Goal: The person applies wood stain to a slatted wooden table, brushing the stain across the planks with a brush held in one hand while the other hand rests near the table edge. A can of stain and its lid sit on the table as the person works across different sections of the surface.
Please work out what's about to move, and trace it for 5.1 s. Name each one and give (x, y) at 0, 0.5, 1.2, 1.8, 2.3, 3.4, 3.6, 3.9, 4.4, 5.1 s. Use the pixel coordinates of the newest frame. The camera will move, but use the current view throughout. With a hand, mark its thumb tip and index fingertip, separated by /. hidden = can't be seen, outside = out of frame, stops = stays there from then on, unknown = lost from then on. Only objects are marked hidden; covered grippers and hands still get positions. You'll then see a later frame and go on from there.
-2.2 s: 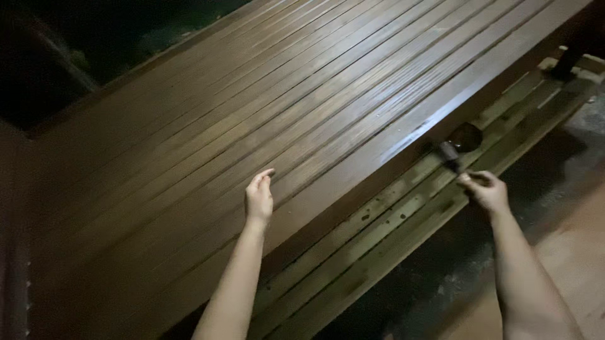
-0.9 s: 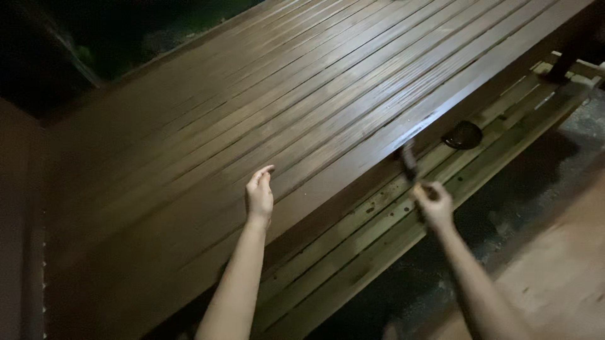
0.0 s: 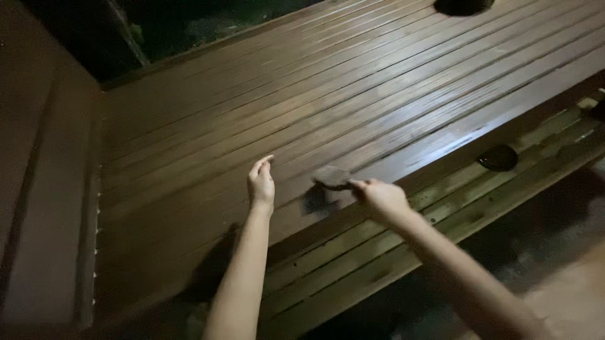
paintbrush with yellow handle: (348, 182) (361, 178) (315, 203) (333, 200) (447, 139) (353, 184) (381, 177) (459, 128) (453, 141) (479, 127)
left hand: (266, 159)/(273, 152) (248, 169)/(255, 162) (259, 165)/(265, 157) (249, 170)/(255, 162) (250, 163)/(258, 155) (269, 151)/(276, 141) (279, 145)/(287, 138) (275, 156)/(281, 148) (288, 154)/(292, 147) (280, 158)/(285, 152)
right hand: (361, 194)/(354, 184) (370, 191)/(372, 191) (341, 209)/(340, 206) (355, 210)/(350, 205) (435, 152)/(441, 148) (372, 197)/(367, 186) (402, 188)/(404, 185) (462, 140)/(470, 146) (456, 153)/(466, 151) (472, 140)/(483, 138)

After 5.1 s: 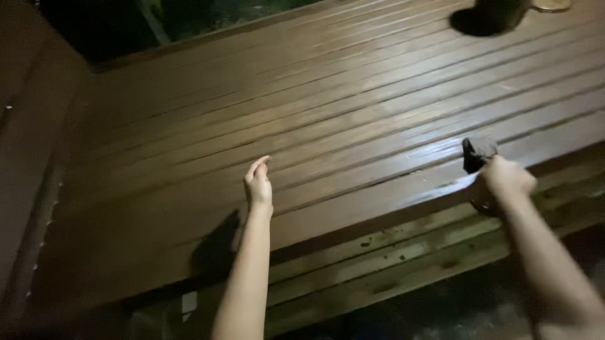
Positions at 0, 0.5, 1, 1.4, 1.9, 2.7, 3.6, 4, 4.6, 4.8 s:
paintbrush with yellow handle: (486, 158) (361, 176) (277, 197) (380, 141) (367, 151) (399, 143) (344, 138) (296, 151) (281, 153) (295, 146)
left hand: (261, 163)/(269, 156) (243, 166)/(250, 159) (221, 176)/(229, 170) (211, 178)/(218, 173) (215, 176)/(223, 172) (196, 183)/(207, 176) (186, 184)/(194, 179) (201, 171)/(209, 165) (187, 200)/(194, 192) (193, 197)/(199, 191)
right hand: (475, 171)/(488, 170) (376, 182)/(378, 181) (291, 212)/(292, 198) (369, 152)/(375, 156) (370, 156)/(374, 154) (392, 151)/(399, 156) (336, 153)/(353, 151) (311, 161)/(314, 152) (295, 144)/(300, 137) (310, 135)/(314, 130)

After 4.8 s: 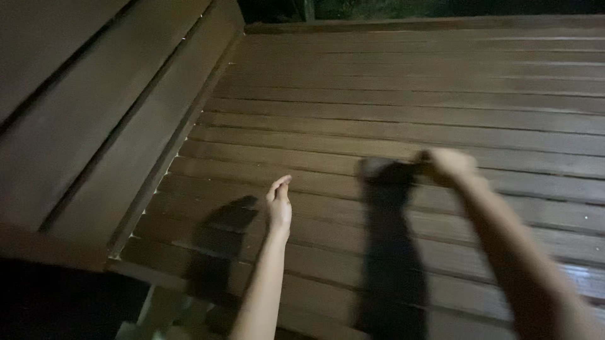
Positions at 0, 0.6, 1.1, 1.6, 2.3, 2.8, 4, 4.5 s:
paintbrush with yellow handle: (401, 169) (327, 171) (449, 163) (360, 171) (417, 166) (288, 162) (276, 154) (489, 168)
left hand: (282, 183)/(289, 178) (274, 187)/(281, 181) (284, 185)/(291, 179) (283, 184)/(290, 178) (276, 183)/(284, 178) (242, 176)/(250, 170) (232, 178)/(240, 173) (284, 165)/(292, 160)
right hand: (425, 166)/(431, 160) (347, 171)/(351, 170) (470, 163)/(467, 160) (386, 174)/(378, 165) (441, 166)/(438, 165) (305, 162)/(307, 162) (291, 154)/(298, 154) (503, 177)/(514, 179)

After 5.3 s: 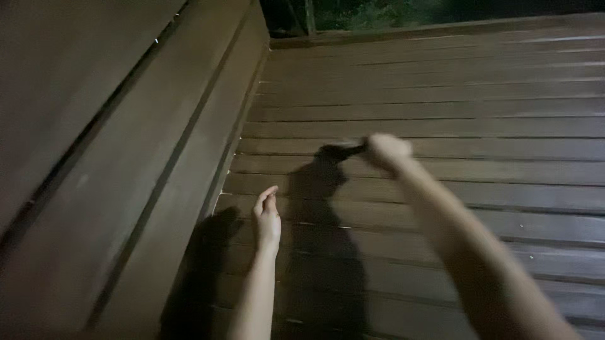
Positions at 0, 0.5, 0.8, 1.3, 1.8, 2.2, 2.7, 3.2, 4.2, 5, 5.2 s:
paintbrush with yellow handle: (354, 147) (473, 136) (443, 133) (500, 135) (497, 132) (427, 132) (435, 131) (521, 143) outside (502, 208) outside
left hand: (269, 195)/(276, 189) (295, 194)/(299, 188) (291, 192)/(296, 186) (299, 191)/(305, 186) (296, 190)/(303, 184) (302, 189)/(308, 183) (299, 189)/(303, 183) (301, 181)/(305, 175) (347, 188)/(353, 182) (385, 188)/(392, 181) (407, 184)/(414, 178)
right hand: (369, 151)/(379, 156) (494, 148)/(502, 143) (467, 123)/(464, 124) (526, 117)/(536, 127) (524, 110)/(529, 116) (446, 117)/(455, 123) (460, 120)/(461, 116) (528, 119)/(536, 109) outside (514, 199)/(514, 201) outside

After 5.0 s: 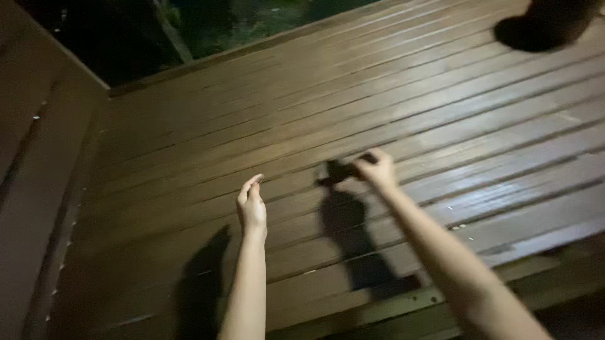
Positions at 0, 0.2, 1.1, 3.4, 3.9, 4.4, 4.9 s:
paintbrush with yellow handle: (350, 169) (439, 153) (363, 194) hidden outside outside (462, 90)
left hand: (254, 185)/(261, 177) (268, 176)/(276, 169) (316, 164)/(320, 157) (360, 139)/(359, 133) (367, 134)/(368, 129) (358, 146)/(357, 140) (363, 149)/(363, 143)
right hand: (354, 160)/(356, 161) (453, 141)/(456, 143) (359, 197)/(363, 191) unknown

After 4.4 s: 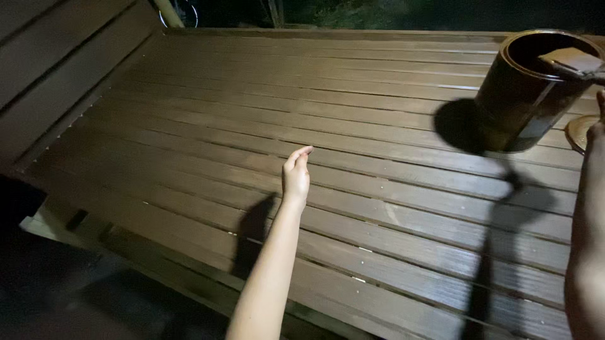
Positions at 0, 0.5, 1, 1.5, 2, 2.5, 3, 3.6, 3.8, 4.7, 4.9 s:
paintbrush with yellow handle: (588, 68) (452, 156) (348, 184) (407, 198) (356, 198) (303, 174) (377, 195) (403, 200) (518, 230) (531, 238) (502, 240)
left hand: (303, 153)/(311, 148) (310, 158)/(317, 154) (253, 166)/(261, 163) (261, 169)/(270, 166) (256, 168)/(266, 163) (232, 154)/(243, 150) (244, 155)/(254, 151) (249, 156)/(259, 151) (258, 157)/(268, 152) (287, 161)/(297, 156) (287, 164)/(297, 160)
right hand: (565, 89)/(575, 90) (495, 156)/(486, 160) (365, 179)/(370, 179) (426, 190)/(428, 190) (362, 192)/(372, 191) (312, 165)/(317, 163) (383, 184)/(388, 189) (411, 192)/(421, 190) (527, 216)/(535, 225) (545, 223)/(555, 232) (513, 217)/(519, 224)

